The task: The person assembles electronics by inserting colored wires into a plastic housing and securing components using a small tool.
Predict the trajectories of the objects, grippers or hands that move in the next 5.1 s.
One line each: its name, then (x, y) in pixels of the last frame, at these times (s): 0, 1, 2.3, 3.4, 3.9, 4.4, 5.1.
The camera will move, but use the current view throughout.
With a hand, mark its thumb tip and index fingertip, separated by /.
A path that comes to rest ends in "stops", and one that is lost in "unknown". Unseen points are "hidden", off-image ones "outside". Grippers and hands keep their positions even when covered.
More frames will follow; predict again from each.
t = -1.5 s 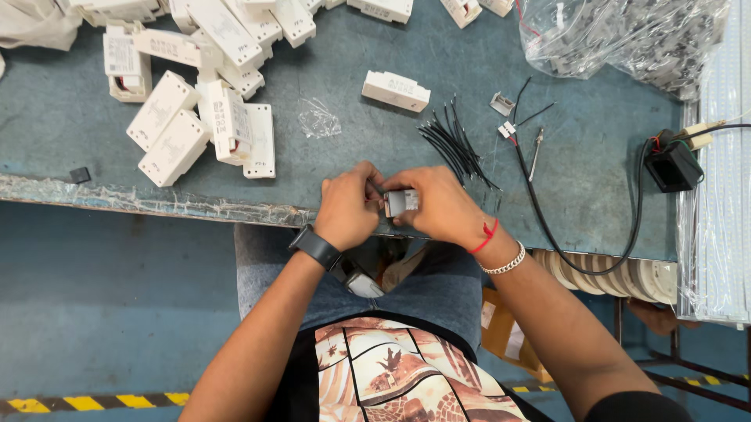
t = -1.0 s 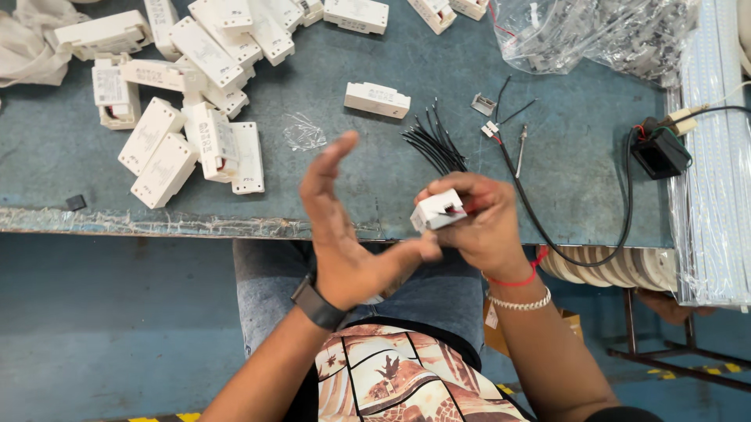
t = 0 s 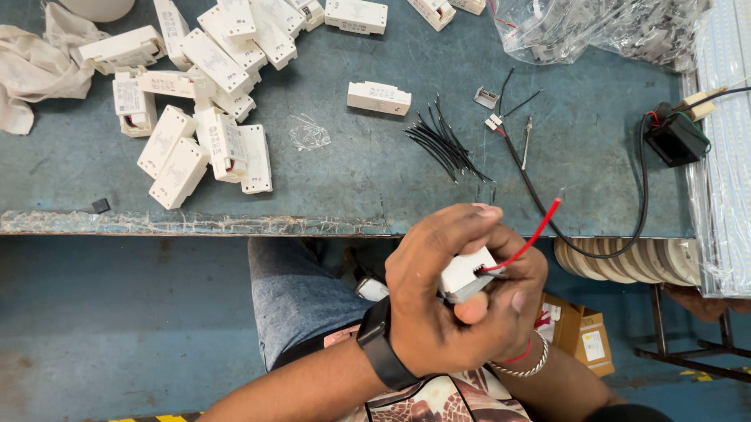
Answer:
white plastic housing with grey cap and wires: (467, 274) (418, 246) outside outside hidden hidden hidden
white plastic housing: (379, 98) (379, 98) (411, 180) (419, 194) (418, 190) (415, 188) (414, 179)
left hand: (509, 291)/(483, 223) (420, 209)/(429, 202) (390, 199)/(372, 160) (391, 215)/(393, 185) (393, 211)/(391, 181) (394, 206)/(389, 177) (395, 199)/(387, 170)
right hand: (475, 303)/(463, 248) (424, 223)/(401, 214) (408, 200)/(422, 179) (450, 141)/(455, 139) (462, 138)/(467, 131) (438, 108)/(441, 99) outside

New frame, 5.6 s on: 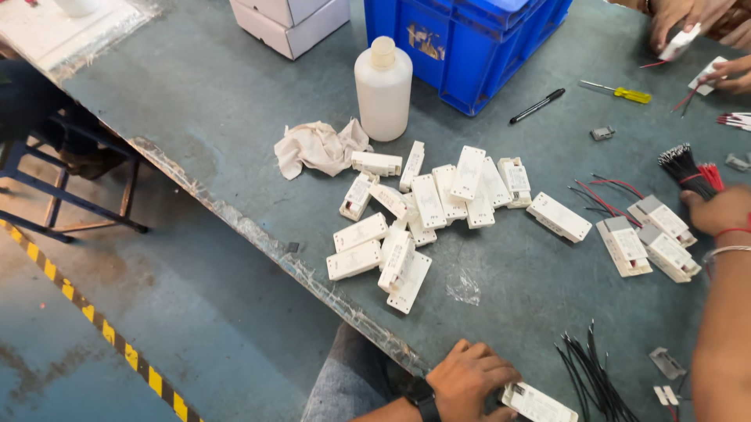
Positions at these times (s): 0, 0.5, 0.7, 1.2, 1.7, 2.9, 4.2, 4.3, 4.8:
banded bundle of black wires: (689, 175) (724, 235) (626, 297) (544, 306) stops
banded bundle of red wires: (711, 178) (740, 234) (643, 302) (656, 343) outside (477, 312) (495, 327) stops
small bunch of loose red wires: hidden hidden hidden hidden hidden (592, 407) (575, 382) stops
left hand: (509, 416)/(514, 383) (522, 420)/(530, 385) outside/(532, 395) outside/(528, 382) outside (495, 317)/(493, 316) (506, 410)/(498, 397) (500, 400)/(491, 385) outside
right hand: (677, 184)/(719, 189) (731, 256)/(728, 255) (634, 316)/(631, 306) (645, 355)/(659, 332) outside outside outside outside outside

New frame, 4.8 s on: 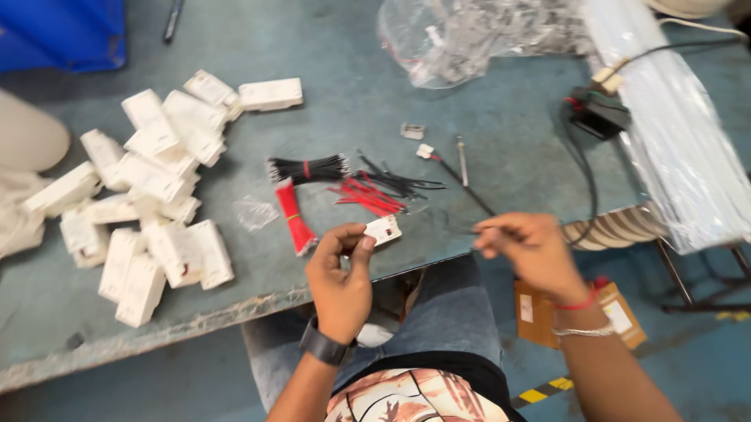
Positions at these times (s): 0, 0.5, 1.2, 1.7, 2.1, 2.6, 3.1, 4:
pair of short black wires: (383, 249) (400, 242) (327, 261) (337, 248) (332, 249) (341, 238) (368, 263) (365, 267)
short black wire: hidden hidden (394, 157) (403, 155) (400, 158) (396, 163) (377, 265) (390, 262)
left hand: (369, 240)/(363, 230) (400, 243)/(409, 234) (322, 256)/(330, 248) (336, 245)/(344, 237) (328, 247)/(337, 238) (340, 235)/(348, 225) (377, 273)/(380, 268) (377, 270)/(380, 272)
right hand: (489, 233)/(479, 229) (428, 260)/(420, 257) (399, 163)/(402, 159) (404, 158)/(404, 153) (385, 167)/(391, 164) (394, 156)/(395, 159) (386, 272)/(377, 247) (402, 266)/(394, 268)

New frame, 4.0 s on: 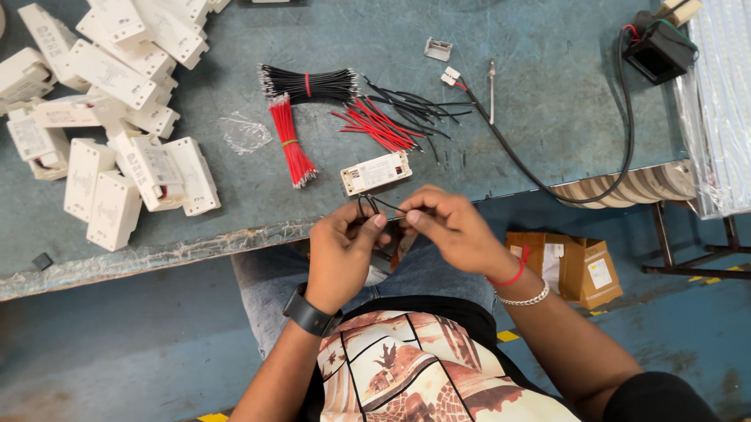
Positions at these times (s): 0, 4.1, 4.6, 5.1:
left hand: (382, 216)/(384, 219) (285, 160)/(284, 147) (284, 160)/(285, 147) (295, 157)/(288, 142)

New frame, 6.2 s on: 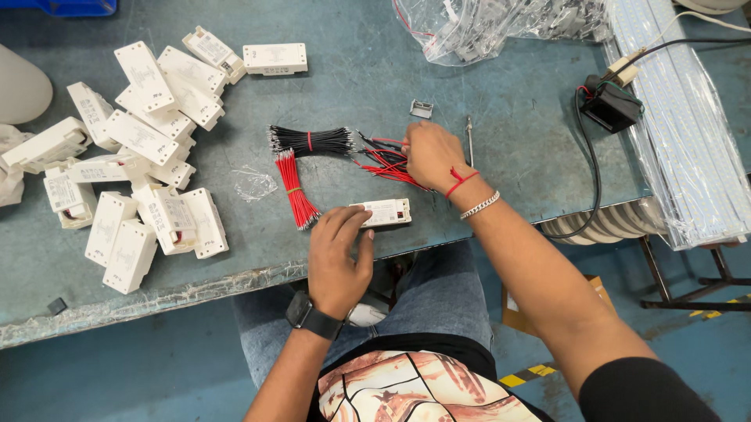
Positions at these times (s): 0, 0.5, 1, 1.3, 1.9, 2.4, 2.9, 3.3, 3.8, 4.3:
thin metal screwdriver: (471, 141) (471, 141) (471, 141) (471, 141) (471, 141) (471, 141) (471, 141) (468, 141) (439, 164) (374, 203)
red and black wire pair: hidden hidden hidden hidden (380, 141) (381, 129) (364, 178) (336, 212) (343, 218) (348, 229)
left hand: (368, 233)/(368, 215) (378, 224)/(373, 205) (379, 223)/(374, 206) (380, 226)/(375, 207) (384, 222)/(380, 204) (377, 163)/(367, 144) (352, 164)/(354, 164) (338, 214)/(336, 215) (345, 223)/(344, 219) (347, 231)/(344, 229)
right hand: (405, 148)/(411, 146) (402, 154)/(405, 150) (403, 154)/(403, 149) (401, 149)/(401, 148) (394, 152)/(396, 151) (386, 148)/(389, 144) (377, 190)/(378, 180) (470, 145)/(479, 144) (441, 176)/(431, 141) (378, 208)/(378, 174)

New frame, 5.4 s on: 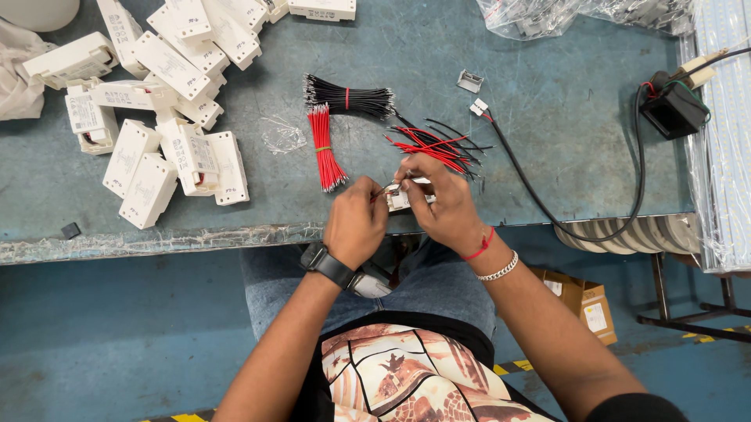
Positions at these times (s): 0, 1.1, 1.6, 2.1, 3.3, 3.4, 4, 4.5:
thin metal screwdriver: (401, 181) (410, 178) (404, 181) (470, 139) (622, 138) stops
small grey plastic cap: (469, 81) (469, 81) (469, 81) (469, 81) (410, 187) (404, 194) (398, 193) (396, 193)
right hand: (406, 182)/(408, 159) (411, 181)/(416, 148) (407, 184)/(405, 160) (461, 151)/(486, 109) (423, 193)/(408, 174) (415, 201)/(402, 180) (398, 212)/(385, 179) (397, 209)/(382, 182)

